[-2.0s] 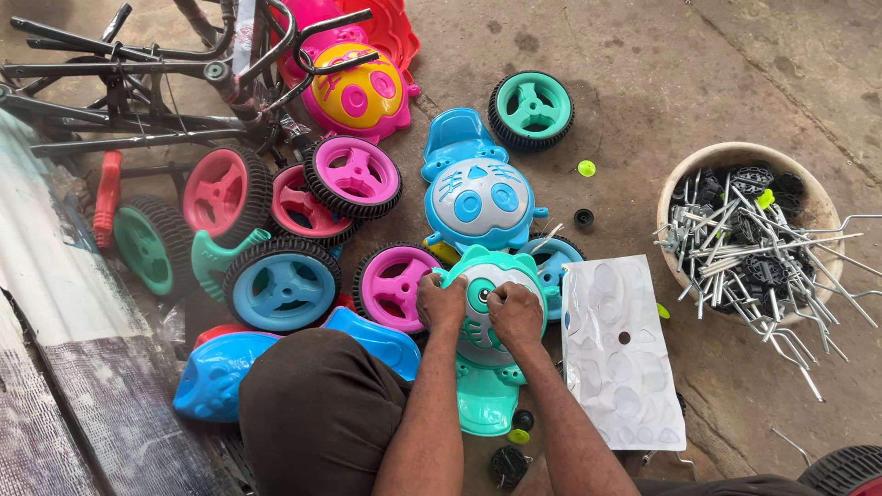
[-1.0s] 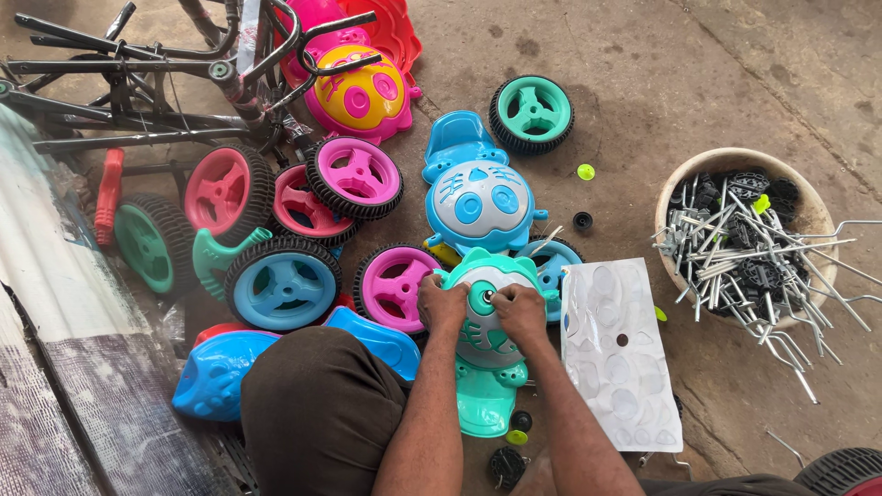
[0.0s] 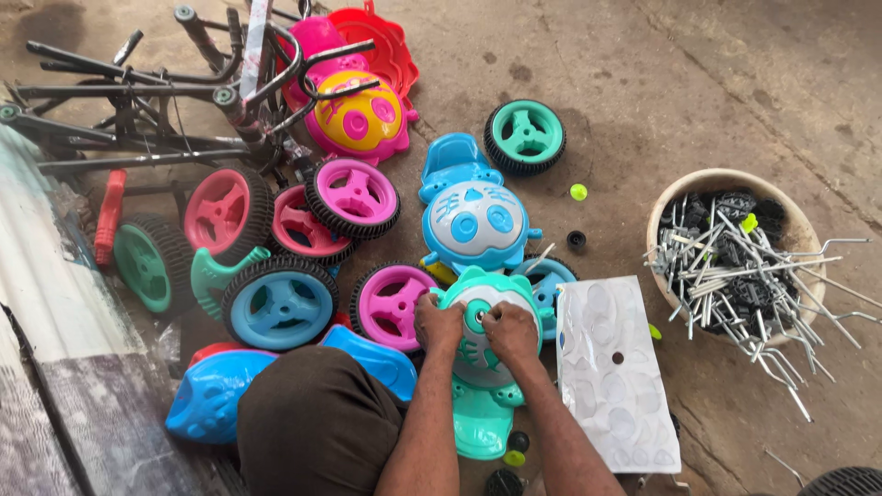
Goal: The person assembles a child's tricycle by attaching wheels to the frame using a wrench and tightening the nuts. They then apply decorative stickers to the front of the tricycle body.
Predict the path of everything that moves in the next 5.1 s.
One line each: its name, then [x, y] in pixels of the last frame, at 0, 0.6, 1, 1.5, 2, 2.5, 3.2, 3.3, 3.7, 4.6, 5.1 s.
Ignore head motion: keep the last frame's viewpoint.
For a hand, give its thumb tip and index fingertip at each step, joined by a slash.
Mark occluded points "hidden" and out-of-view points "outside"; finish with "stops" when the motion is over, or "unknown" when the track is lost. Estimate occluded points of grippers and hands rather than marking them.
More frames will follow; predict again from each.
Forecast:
sticker sheet with white backing: [615, 373] [615, 373] [615, 373] [615, 373] [596, 357] [625, 324] [609, 295] [623, 300] [612, 335] [579, 326] [581, 323]
round eye sticker: hidden hidden hidden hidden hidden hidden hidden hidden hidden [600, 299] [612, 312]
left hand: [468, 291]/[432, 282] [475, 298]/[435, 282] [483, 304]/[437, 278] [474, 286]/[440, 273] [479, 271]/[454, 264] [576, 270]/[579, 248] [550, 257]/[543, 248] [548, 253]/[550, 249] [585, 309]/[585, 277] [568, 300]/[589, 285] [575, 315]/[587, 297]
right hand: [482, 313]/[488, 317] [490, 315]/[513, 304] [483, 312]/[512, 299] [537, 323]/[566, 314] [565, 332]/[570, 332] [582, 350]/[588, 320] [623, 337]/[620, 313] [663, 351]/[657, 320] [662, 353]/[650, 317] [598, 332]/[612, 309] [599, 331]/[610, 308]

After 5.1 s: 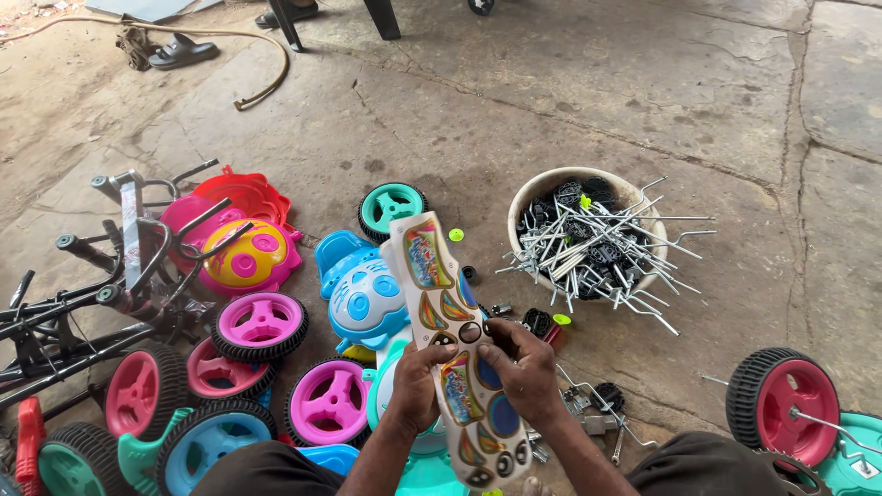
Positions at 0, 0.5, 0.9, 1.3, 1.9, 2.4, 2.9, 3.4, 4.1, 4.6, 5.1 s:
sticker sheet with white backing: [458, 350] [470, 357] [469, 354] [493, 359] [527, 392] stops
round eye sticker: [488, 328] [496, 337] [497, 328] [537, 314] [472, 344] [466, 349] [469, 340] [473, 336] [479, 335] [490, 366] [482, 358]
left hand: [449, 345]/[460, 325] [462, 357]/[478, 344] [462, 356]/[479, 340] [500, 350]/[501, 339] [466, 333]/[465, 322] [458, 343]/[458, 321] [457, 334]/[453, 314] [458, 341]/[455, 328] [458, 344]/[459, 327] [477, 356]/[476, 331] [478, 352]/[474, 333]
right hand: [481, 349]/[486, 325] [497, 336]/[492, 329] [508, 328]/[498, 327] [550, 315]/[541, 312] [485, 355]/[482, 341] [477, 363]/[471, 349] [497, 347]/[489, 343] [482, 349]/[475, 344] [492, 342]/[480, 338] [499, 365]/[498, 371] [497, 354]/[492, 358]

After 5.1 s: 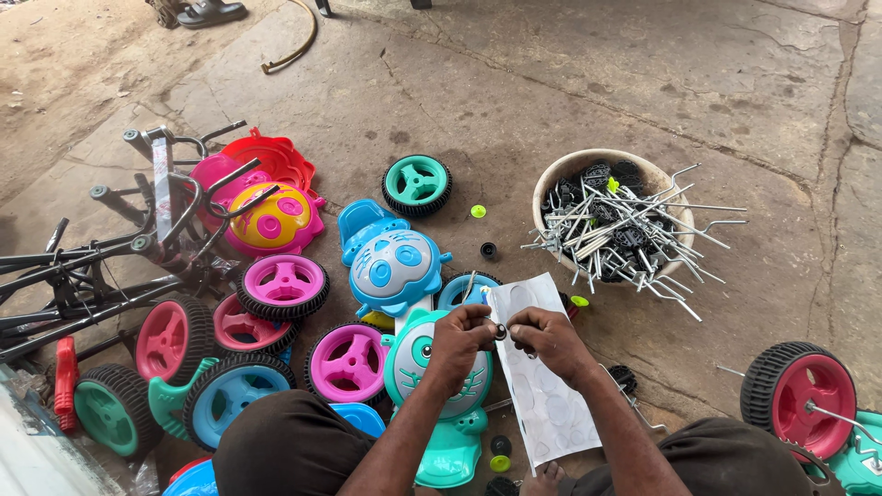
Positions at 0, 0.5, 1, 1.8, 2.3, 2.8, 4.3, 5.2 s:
sticker sheet with white backing: [546, 366] [546, 366] [546, 366] [546, 366] [546, 366] [546, 366] [546, 366] [486, 297]
round eye sticker: [500, 332] [488, 331] [459, 361] [464, 359] [462, 359] [463, 359] [461, 360] hidden
left hand: [498, 324]/[494, 306] [482, 318]/[478, 302] [412, 337]/[400, 326] [420, 344]/[405, 331] [411, 342]/[396, 328] [415, 347]/[398, 330] [418, 333]/[399, 319] [466, 314]/[464, 305]
right hand: [515, 329]/[509, 333] [495, 326]/[491, 331] [451, 355]/[454, 356] [461, 351]/[465, 353] [460, 352]/[465, 354] [461, 352]/[474, 344] [463, 342]/[481, 320] [463, 371]/[458, 337]

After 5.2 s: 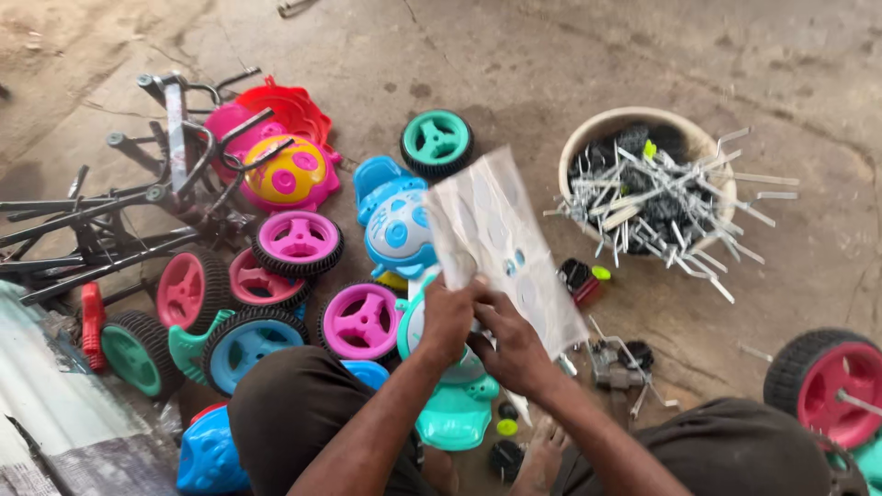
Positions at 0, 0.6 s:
sticker sheet with white backing: [504, 262] [484, 245]
left hand: [483, 279]/[482, 269] [447, 243]/[455, 232]
right hand: [476, 336]/[473, 302] [540, 265]/[552, 245]

